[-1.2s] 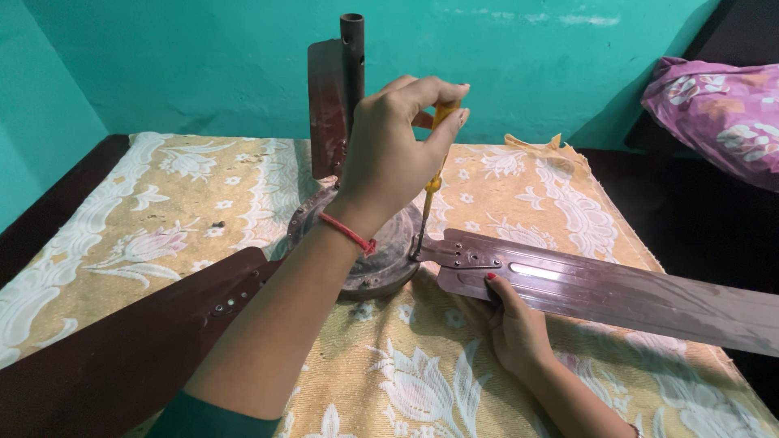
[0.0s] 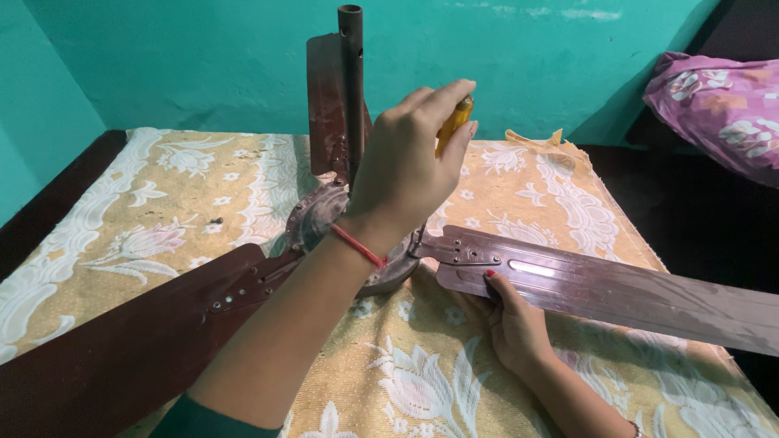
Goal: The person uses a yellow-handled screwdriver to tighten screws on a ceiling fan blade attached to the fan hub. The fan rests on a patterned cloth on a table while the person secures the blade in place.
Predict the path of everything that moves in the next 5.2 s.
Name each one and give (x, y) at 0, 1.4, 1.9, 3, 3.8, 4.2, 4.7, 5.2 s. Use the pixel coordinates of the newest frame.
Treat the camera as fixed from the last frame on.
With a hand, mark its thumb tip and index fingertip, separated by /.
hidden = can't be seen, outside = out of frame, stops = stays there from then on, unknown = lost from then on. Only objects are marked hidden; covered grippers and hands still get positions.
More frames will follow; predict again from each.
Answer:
yellow-handled screwdriver: (447, 140) (449, 149) (446, 136) (404, 136) (378, 146) (376, 152) (386, 164) (312, 169)
brown three-blade ceiling fan: (355, 237) (354, 236) (353, 234) (352, 220) stops
small dark screw: (413, 253) (413, 253) (413, 253) (420, 243) hidden hidden (417, 244) (393, 266)
left hand: (471, 124)/(471, 82) (468, 139)/(480, 86) (470, 127)/(465, 70) (424, 131)/(412, 71) (397, 139)/(389, 84) (395, 149)/(386, 95) (404, 151)/(389, 109) (325, 138)/(319, 94)
right hand: (493, 275)/(486, 271) (493, 274)/(479, 271) (489, 274)/(478, 272) (427, 248)/(428, 240) (414, 250)/(410, 230) (423, 242)/(420, 228) (422, 240)/(416, 226) (396, 270)/(389, 251)

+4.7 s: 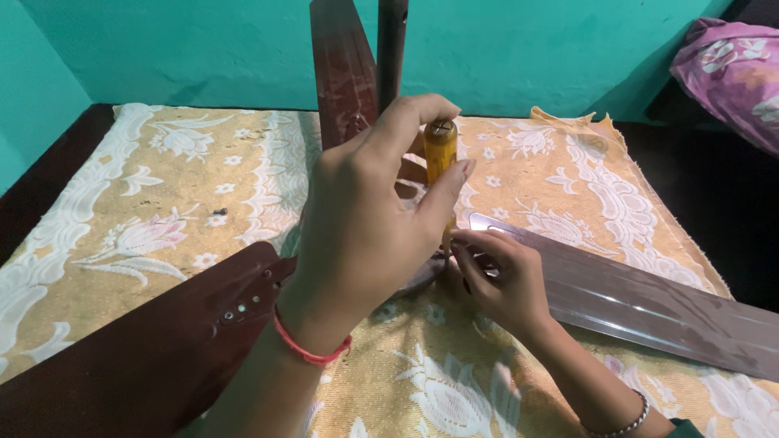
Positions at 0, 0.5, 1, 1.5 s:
yellow-handled screwdriver: (443, 183) (350, 190) (3, 160) (9, 148)
small dark screw: (447, 252) (423, 278) (290, 275) (225, 204)
left hand: (466, 166)/(452, 113) (367, 150)/(361, 92) outside (38, 142)/outside
right hand: (457, 251)/(450, 235) (430, 287)/(423, 266) (296, 276)/(276, 257) (219, 205)/(208, 198)

